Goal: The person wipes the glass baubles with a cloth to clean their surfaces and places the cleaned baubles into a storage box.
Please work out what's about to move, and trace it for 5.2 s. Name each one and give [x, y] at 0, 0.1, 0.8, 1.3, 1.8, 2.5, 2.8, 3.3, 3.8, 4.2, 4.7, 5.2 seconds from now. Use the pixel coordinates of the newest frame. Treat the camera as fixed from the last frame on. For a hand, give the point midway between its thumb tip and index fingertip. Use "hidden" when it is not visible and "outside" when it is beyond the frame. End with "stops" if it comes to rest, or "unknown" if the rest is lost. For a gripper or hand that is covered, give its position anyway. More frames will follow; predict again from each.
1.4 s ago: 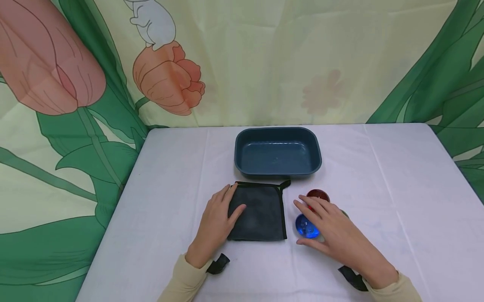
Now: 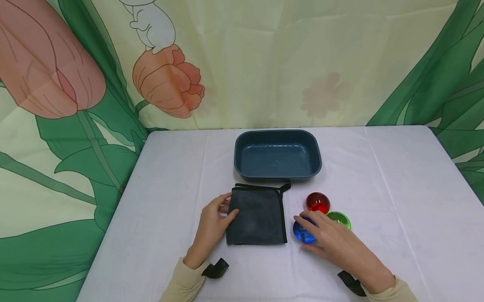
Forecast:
blue glass bauble: [306, 230] [305, 230] [303, 227] [299, 218] [293, 209] [280, 204] [278, 203] [277, 200] [278, 199] [277, 200] [273, 200] [273, 200]
left hand: [237, 203] [237, 202] [237, 202] [237, 201] [242, 196] [251, 191] [254, 191] [255, 196] [264, 208] [266, 207] [269, 202] [275, 202]
right hand: [301, 236] [301, 236] [300, 232] [295, 224] [292, 216] [279, 209] [275, 208] [276, 207] [278, 207] [277, 207] [274, 208] [273, 207]

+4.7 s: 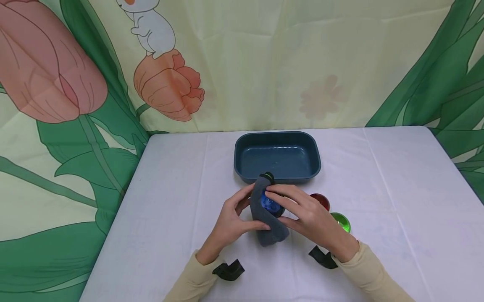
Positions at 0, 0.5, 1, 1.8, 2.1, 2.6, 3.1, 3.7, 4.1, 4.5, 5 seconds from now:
right hand: [273, 209] [273, 208] [272, 210] [277, 207] [276, 202] [278, 201] [279, 203] [279, 200] [279, 199] [279, 201] [279, 204]

